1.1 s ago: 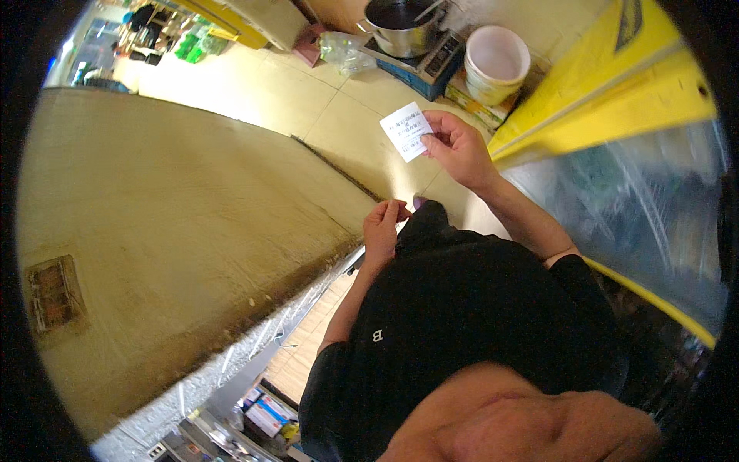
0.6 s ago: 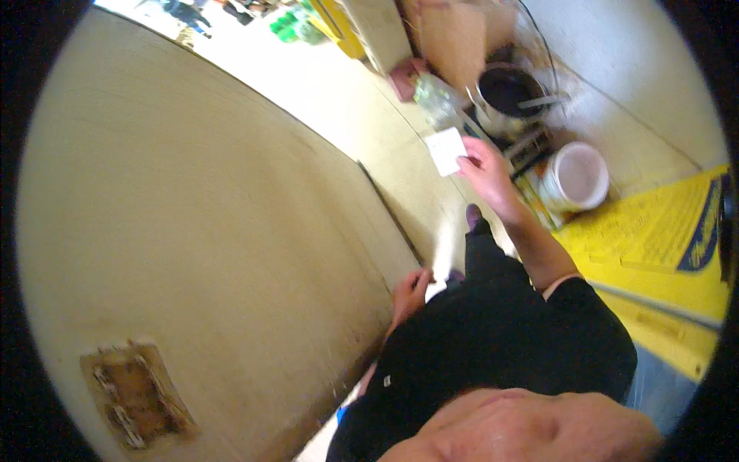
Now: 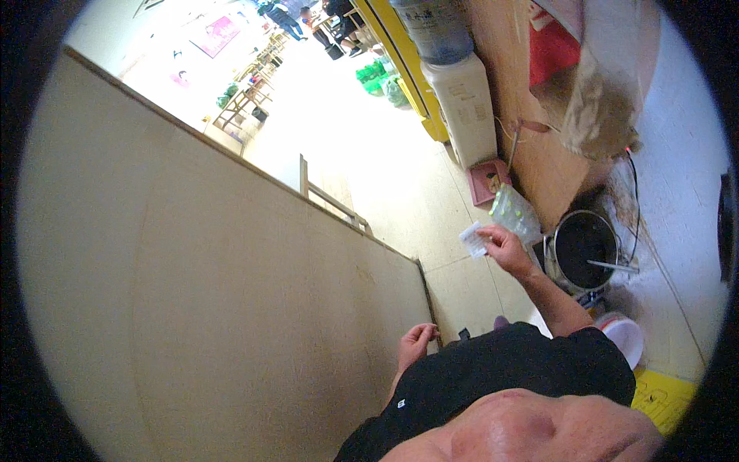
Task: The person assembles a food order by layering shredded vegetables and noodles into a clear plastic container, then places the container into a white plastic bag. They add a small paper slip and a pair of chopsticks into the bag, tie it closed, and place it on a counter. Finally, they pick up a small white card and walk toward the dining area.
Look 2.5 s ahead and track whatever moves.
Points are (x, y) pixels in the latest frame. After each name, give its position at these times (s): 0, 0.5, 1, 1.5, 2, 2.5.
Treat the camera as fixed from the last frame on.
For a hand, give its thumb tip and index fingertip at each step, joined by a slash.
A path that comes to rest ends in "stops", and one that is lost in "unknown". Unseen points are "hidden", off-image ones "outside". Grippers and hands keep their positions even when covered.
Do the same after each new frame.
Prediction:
small white paper card: (475, 239) (399, 210) (356, 162) (333, 125) (306, 115) (300, 104)
left hand: (429, 327)/(434, 328) (386, 205)/(394, 197) (347, 166)/(350, 162) (326, 130)/(329, 126) (294, 129)/(293, 127) (291, 130)/(294, 130)
right hand: (487, 245)/(478, 234) (404, 203)/(390, 200) (359, 158)/(357, 155) (338, 123)/(337, 124) (311, 110)/(310, 110) (303, 100)/(303, 102)

